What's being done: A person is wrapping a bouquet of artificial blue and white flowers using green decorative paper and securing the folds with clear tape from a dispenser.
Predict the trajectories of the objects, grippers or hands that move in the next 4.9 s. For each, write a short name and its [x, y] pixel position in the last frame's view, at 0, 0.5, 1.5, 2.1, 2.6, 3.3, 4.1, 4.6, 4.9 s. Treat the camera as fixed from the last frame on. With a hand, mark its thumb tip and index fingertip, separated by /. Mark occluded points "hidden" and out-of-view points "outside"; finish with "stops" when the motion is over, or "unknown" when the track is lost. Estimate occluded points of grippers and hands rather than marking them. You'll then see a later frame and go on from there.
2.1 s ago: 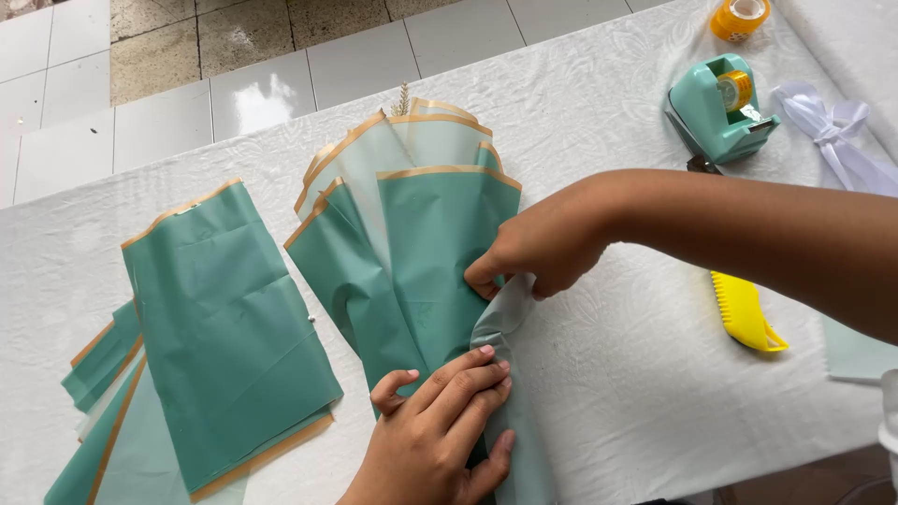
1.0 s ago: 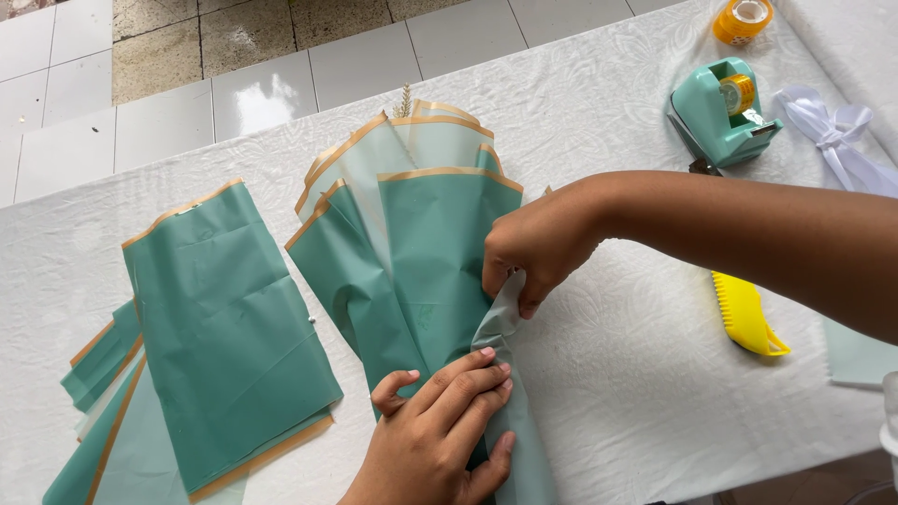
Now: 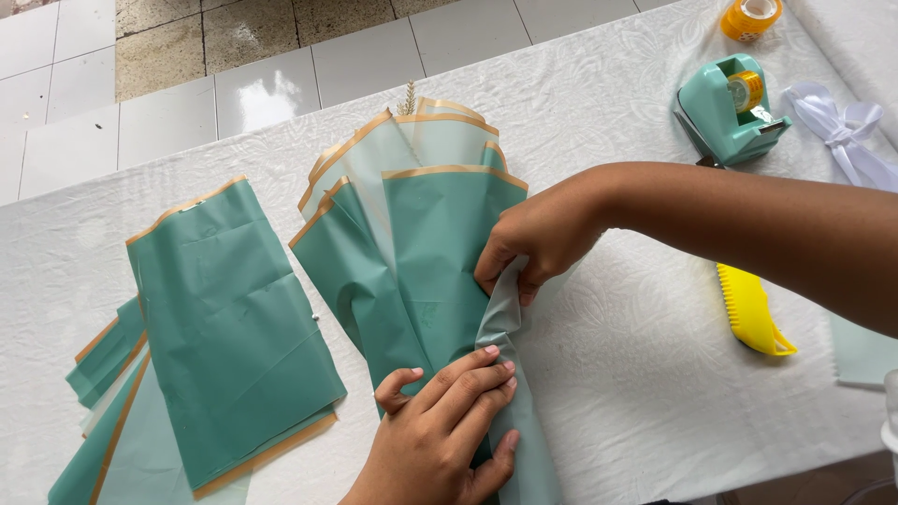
blue and white flower bouquet in green wrapping: [432, 288] [433, 286] [432, 291] [432, 295] [429, 294] [433, 294] [432, 311] [420, 303] [418, 297]
left hand: [510, 423]/[510, 392] [510, 423]/[510, 395] [498, 418]/[508, 397] [495, 418]/[504, 404] [488, 420]/[500, 406] [496, 430]/[496, 386] [483, 440]/[483, 395] [480, 438]/[475, 383] [478, 433]/[474, 384]
right hand: [526, 305]/[522, 304] [540, 296]/[516, 310] [549, 138]/[532, 137] [788, 96]/[768, 115] [780, 101]/[777, 110] [758, 141]/[756, 151] [691, 208]/[684, 209] [487, 365]/[437, 331] [485, 350]/[477, 364]

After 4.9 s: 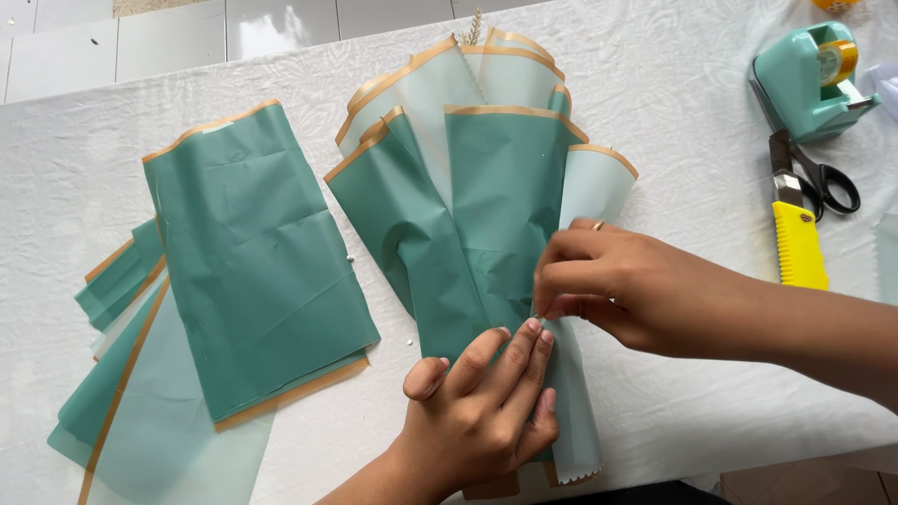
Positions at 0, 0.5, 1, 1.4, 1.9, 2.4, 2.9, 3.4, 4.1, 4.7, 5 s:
blue and white flower bouquet in green wrapping: [487, 241] [489, 239] [490, 238] [490, 239] [489, 239] [491, 239] [494, 247] [510, 268] [569, 66] [695, 286] [813, 367]
left hand: [545, 390]/[542, 339] [541, 384]/[543, 335] [540, 386]/[541, 337] [539, 382]/[538, 341] [539, 374]/[541, 341] [543, 376]/[545, 340] [549, 376]/[545, 342] [518, 384]/[525, 360] [614, 356]/[499, 257] [622, 408]/[540, 333] [575, 441]/[508, 327]
right hand: [556, 305]/[548, 319] [562, 304]/[505, 293] [563, 291]/[520, 307] [552, 290]/[536, 307] [529, 312]/[558, 278] [570, 313]/[552, 307] [578, 329]/[549, 307] [564, 380]/[552, 336] [515, 459]/[581, 379] unknown

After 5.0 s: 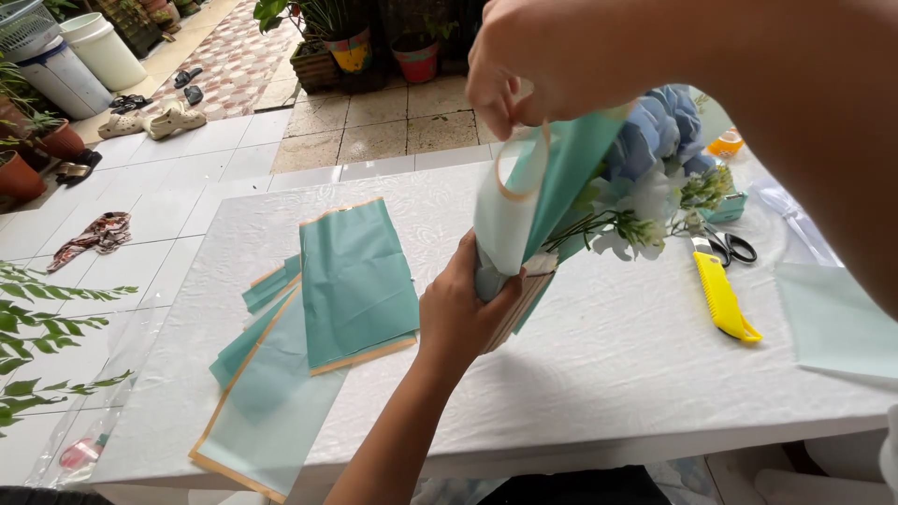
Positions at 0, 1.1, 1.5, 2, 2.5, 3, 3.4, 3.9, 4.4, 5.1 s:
blue and white flower bouquet in green wrapping: [568, 196] [500, 180] [493, 183] [512, 211] [511, 207] [515, 207] [528, 225] [531, 223] [511, 183] [495, 151]
left hand: [517, 278]/[489, 233] [453, 254]/[429, 202] [444, 256]/[418, 208] [468, 233]/[472, 202] [471, 227]/[476, 200] [468, 229]/[477, 204] [481, 242]/[501, 219] [473, 260]/[477, 226] [438, 259]/[417, 210] [450, 233]/[418, 188]
right hand: [527, 121]/[518, 142] [554, 181]/[558, 85] [580, 118]/[580, 114] [543, 206]/[510, 168] [536, 249]/[495, 182] [561, 236]/[514, 170] [568, 267]/[502, 204] [603, 251]/[532, 192] unknown

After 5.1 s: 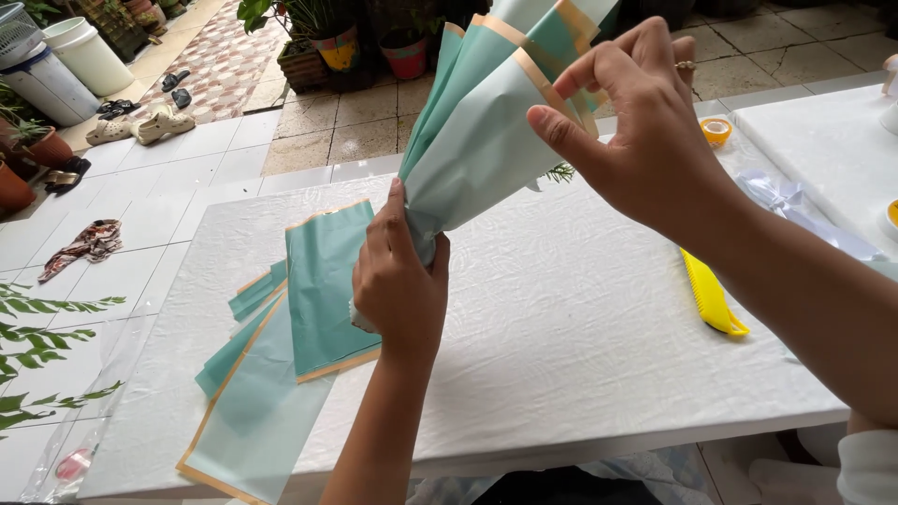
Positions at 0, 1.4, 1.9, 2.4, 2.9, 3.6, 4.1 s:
blue and white flower bouquet in green wrapping: [470, 147] [492, 148] [509, 183] [507, 237] [498, 237] stops
pale green gold-edged paper sheet: [260, 404] [260, 404] [260, 404] [266, 406] [244, 408] [257, 437] [338, 378]
left hand: [432, 232]/[395, 188] [478, 226]/[450, 198] [521, 313]/[489, 298] [219, 418]/[172, 423] [186, 460]/[172, 462] outside/[123, 487] [259, 346]/[260, 338]
right hand: [537, 116]/[560, 99] [543, 237]/[551, 189] [527, 233]/[536, 219] [509, 249]/[554, 256] [386, 347]/[354, 333] [302, 458]/[282, 466] [436, 345]/[424, 320]

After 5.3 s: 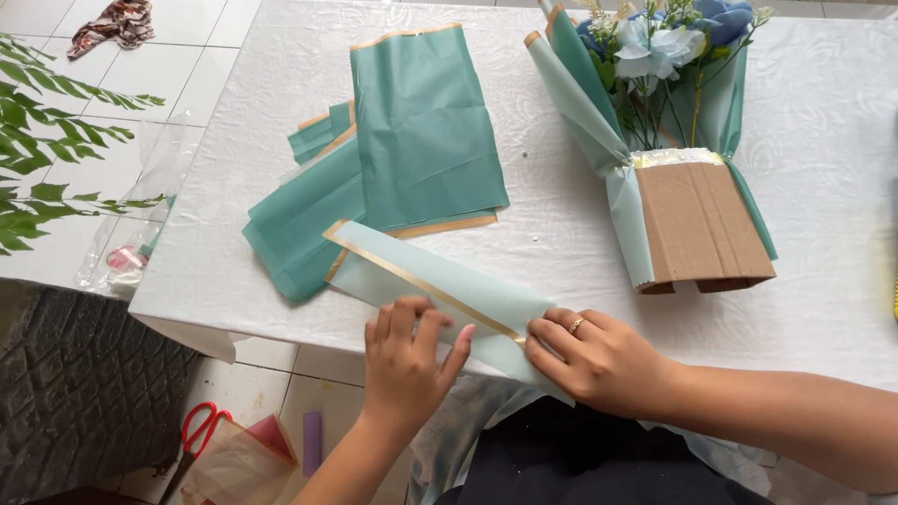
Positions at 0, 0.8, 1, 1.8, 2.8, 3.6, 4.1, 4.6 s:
pale green gold-edged paper sheet: [449, 306] [457, 305] [454, 304] [466, 307] [498, 297] stops
left hand: [473, 330]/[447, 322] [498, 341]/[501, 324] [505, 345]/[515, 311] [502, 359]/[512, 316] [511, 354]/[531, 325] [509, 350]/[531, 323] [503, 351]/[527, 324] [510, 354]/[531, 324]
right hand: [541, 345]/[531, 338] [553, 356]/[538, 339] [558, 360]/[542, 346] [577, 372]/[544, 346] outside outside outside outside

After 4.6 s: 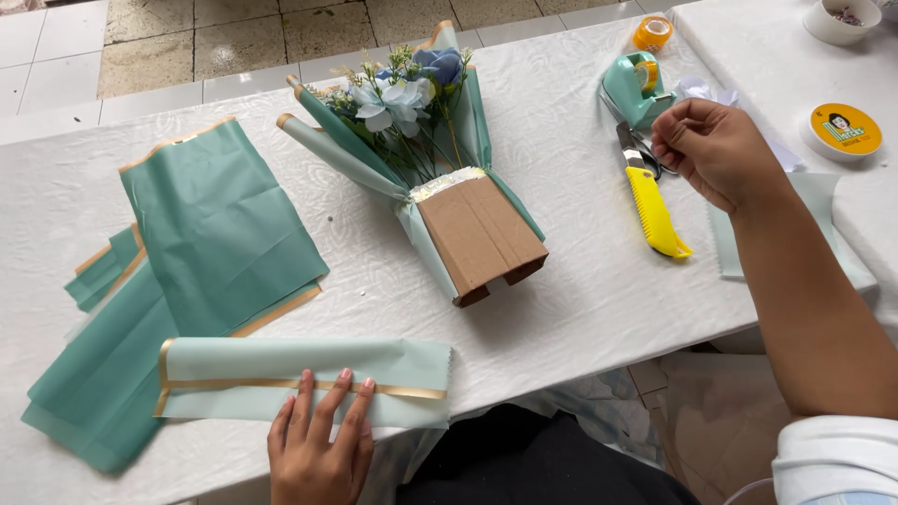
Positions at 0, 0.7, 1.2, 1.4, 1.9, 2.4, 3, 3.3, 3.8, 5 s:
blue and white flower bouquet in green wrapping: [435, 166] [435, 166] [435, 166] [435, 166] [435, 166] [435, 166] [435, 166] [435, 166] [442, 174] [421, 47]
pale green gold-edged paper sheet: [306, 382] [289, 392] [292, 399] [288, 399] [288, 401] [291, 394] [312, 386] [342, 213] [627, 104] outside
left hand: [359, 421]/[368, 382] [362, 434]/[364, 401] [364, 438]/[367, 408] [364, 439]/[367, 410] [364, 438]/[367, 409] [367, 439]/[369, 410] [364, 423]/[370, 391] [311, 367]/[302, 344] [459, 207]/[365, 207] [457, 170]/[412, 122]
right hand: [658, 123]/[659, 131] [390, 419]/[329, 403] [389, 407]/[346, 407] [388, 406]/[344, 407] [385, 411]/[345, 409] [402, 412]/[354, 402] [391, 374]/[389, 347] [493, 268]/[485, 251] [657, 170]/[645, 152] [533, 123]/[541, 89]

